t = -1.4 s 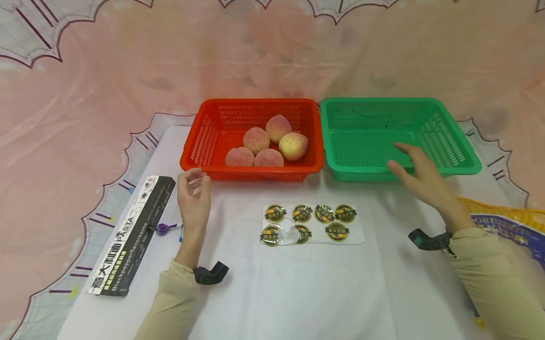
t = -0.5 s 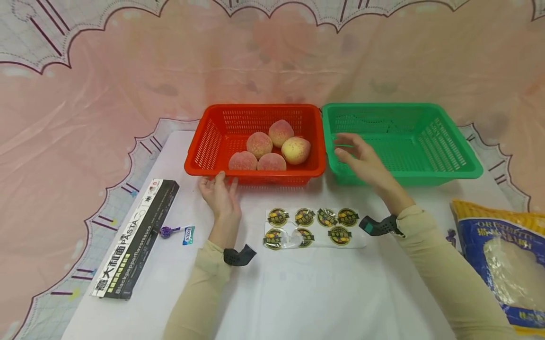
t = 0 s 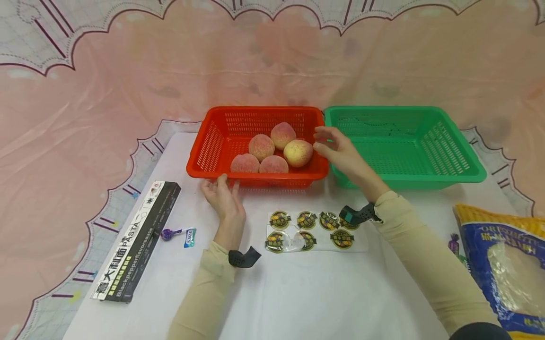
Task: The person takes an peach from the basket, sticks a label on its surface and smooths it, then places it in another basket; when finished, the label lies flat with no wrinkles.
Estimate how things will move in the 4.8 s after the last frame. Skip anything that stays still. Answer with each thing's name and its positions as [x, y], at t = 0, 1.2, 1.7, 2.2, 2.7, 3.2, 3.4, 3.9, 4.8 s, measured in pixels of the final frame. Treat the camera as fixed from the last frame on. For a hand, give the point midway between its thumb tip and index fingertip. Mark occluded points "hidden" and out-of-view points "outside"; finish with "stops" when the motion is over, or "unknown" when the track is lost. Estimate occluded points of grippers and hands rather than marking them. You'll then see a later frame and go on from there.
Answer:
pink-yellow peach: [298, 153] [294, 153] [290, 153] [289, 153] [290, 147] [293, 145] [295, 145] [301, 149] [318, 172]
right hand: [308, 137] [288, 142] [288, 144] [284, 145] [287, 138] [291, 135] [293, 135] [298, 139] [318, 170]

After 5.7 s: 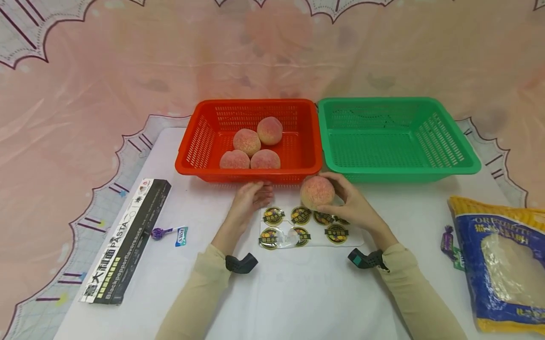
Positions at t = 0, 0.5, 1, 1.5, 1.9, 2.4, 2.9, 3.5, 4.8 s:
round black-and-gold label: [343, 223] [343, 223] [343, 223] [343, 223] [347, 229] [350, 223] [345, 209] [328, 211] [317, 207]
left hand: [262, 184] [295, 214] [295, 223] [277, 217] [282, 219] [285, 214] [290, 203] [305, 206] [303, 196]
right hand: [314, 191] [312, 193] [312, 197] [329, 203] [342, 226] [345, 217] [344, 202] [328, 203] [321, 199]

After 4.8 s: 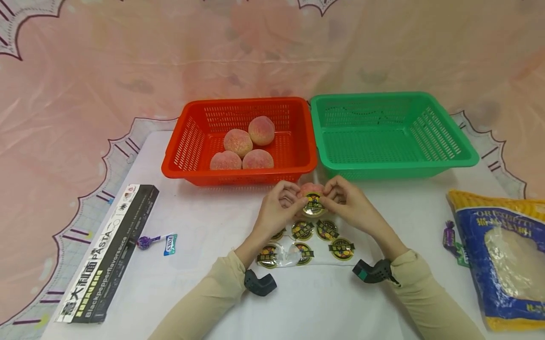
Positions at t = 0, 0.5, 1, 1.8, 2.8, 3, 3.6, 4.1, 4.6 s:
pink-yellow peach: [312, 200] [310, 200] [312, 201] [309, 203] [307, 205] [307, 205] [330, 177] [347, 127] [345, 115]
round black-and-gold label: [313, 203] [312, 203] [316, 206] [311, 207] [309, 208] [309, 210] [328, 182] [349, 125] [349, 109]
left hand: [298, 196] [295, 195] [301, 198] [299, 202] [303, 201] [305, 202] [323, 172] [340, 116] [341, 104]
right hand: [317, 198] [317, 198] [314, 195] [313, 199] [334, 182] [375, 171] [427, 158] stops

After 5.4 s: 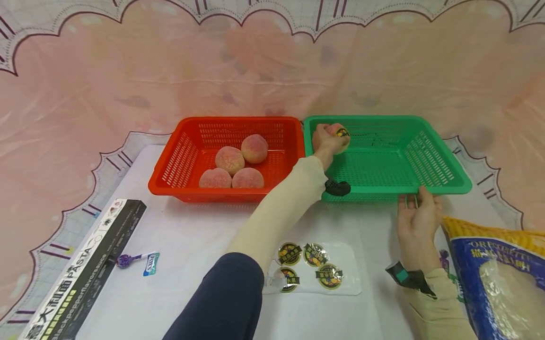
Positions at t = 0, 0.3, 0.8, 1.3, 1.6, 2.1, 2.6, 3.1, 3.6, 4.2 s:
pink-yellow peach: [336, 139] [334, 144] [332, 146] stops
round black-and-gold label: [342, 133] [341, 137] [338, 140] [336, 143] stops
left hand: [333, 132] [331, 138] [328, 139] [333, 130] [332, 137] [312, 162] [266, 196] [213, 196] [193, 190] [187, 190]
right hand: [417, 184] [417, 183] [416, 184] [417, 186] [416, 187] [405, 192] [383, 186] [319, 157] [282, 136] [262, 130]

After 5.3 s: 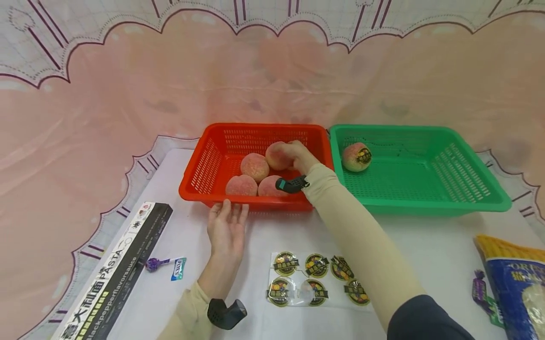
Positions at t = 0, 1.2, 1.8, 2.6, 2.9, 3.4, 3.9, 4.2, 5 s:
pink peach: [278, 156] [273, 147] [281, 150] [294, 163] [304, 174] [323, 199] [333, 223] [331, 227] [326, 232]
left hand: [219, 197] [220, 197] [220, 197] [219, 197] [219, 197] [218, 196] [218, 196] [219, 196] [282, 240]
right hand: [272, 149] [269, 140] [275, 141] [288, 150] [300, 162] [320, 189] [331, 215] [328, 219] [326, 226]

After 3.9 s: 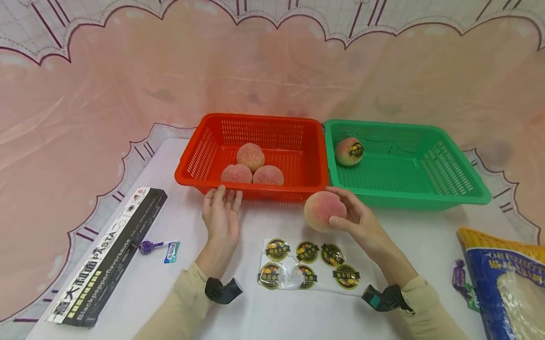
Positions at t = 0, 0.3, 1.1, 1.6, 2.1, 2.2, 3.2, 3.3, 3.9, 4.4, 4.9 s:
pink peach: [324, 212] [323, 216] [318, 221] stops
round black-and-gold label: [333, 254] [333, 254] [333, 254] [333, 254] [340, 251] [341, 248] [342, 231] [340, 230] [324, 226] stops
left hand: [215, 184] [215, 183] [275, 228] [275, 231] [274, 230] [274, 229] [277, 235] [277, 231] [300, 215] [313, 215] [314, 215]
right hand: [323, 204] [320, 209] [318, 216] [328, 235] [332, 244] [334, 243] [343, 227] [341, 226] [330, 226] [326, 233] [328, 237]

